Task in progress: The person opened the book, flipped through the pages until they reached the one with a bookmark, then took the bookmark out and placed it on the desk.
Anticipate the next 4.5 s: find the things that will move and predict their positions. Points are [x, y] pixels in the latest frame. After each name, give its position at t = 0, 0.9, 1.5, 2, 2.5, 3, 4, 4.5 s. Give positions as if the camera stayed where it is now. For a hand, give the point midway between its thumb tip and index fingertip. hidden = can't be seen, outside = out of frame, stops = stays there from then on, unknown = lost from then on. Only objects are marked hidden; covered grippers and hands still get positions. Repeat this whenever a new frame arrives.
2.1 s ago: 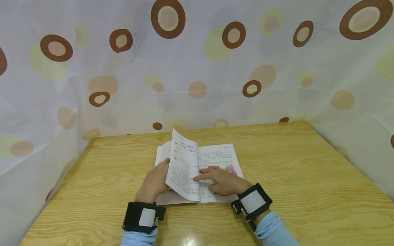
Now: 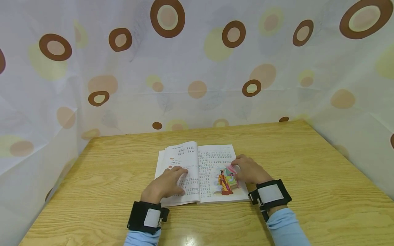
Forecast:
right hand: [236, 169] [238, 168] [240, 166] [227, 159] [201, 181] [201, 181] [208, 178] [232, 170]

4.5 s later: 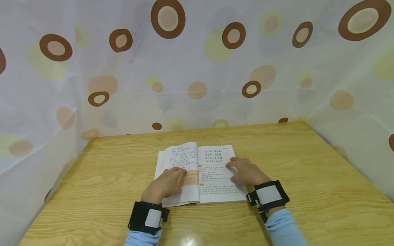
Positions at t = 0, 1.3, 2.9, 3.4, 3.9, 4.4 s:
left hand: [189, 178] [188, 179] [187, 174] [191, 166] [190, 176] [190, 176]
right hand: [232, 171] [240, 172] [200, 184] [200, 184] [227, 174] [238, 172]

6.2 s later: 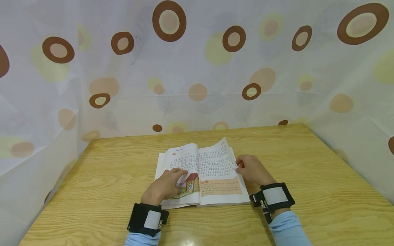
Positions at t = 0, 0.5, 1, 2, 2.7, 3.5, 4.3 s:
left hand: [190, 179] [190, 179] [185, 169] [194, 178] [189, 180] stops
right hand: [239, 165] [207, 172] [202, 188] [208, 183] [236, 174] [240, 174] [241, 169]

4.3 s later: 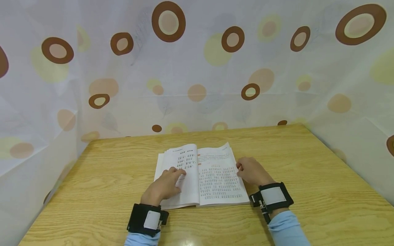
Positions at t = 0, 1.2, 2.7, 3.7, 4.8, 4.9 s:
left hand: [188, 180] [182, 167] [190, 176] [187, 180] stops
right hand: [240, 168] [203, 189] [225, 175] [236, 173] [238, 169] [238, 169]

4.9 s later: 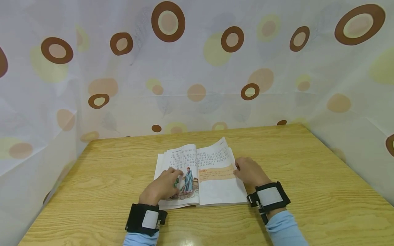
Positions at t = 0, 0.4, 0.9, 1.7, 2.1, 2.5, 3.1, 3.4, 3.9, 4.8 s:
right hand: [238, 169] [213, 166] [200, 189] [200, 190] [211, 181] [235, 174] [238, 173] [240, 175] [240, 174] [235, 165]

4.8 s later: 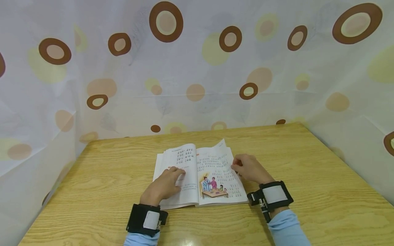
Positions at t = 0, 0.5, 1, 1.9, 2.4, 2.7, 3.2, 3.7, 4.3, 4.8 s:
right hand: [234, 165] [200, 180] [199, 186] [200, 185] [225, 177] [233, 175] [234, 173] [235, 170] [231, 167] [202, 179]

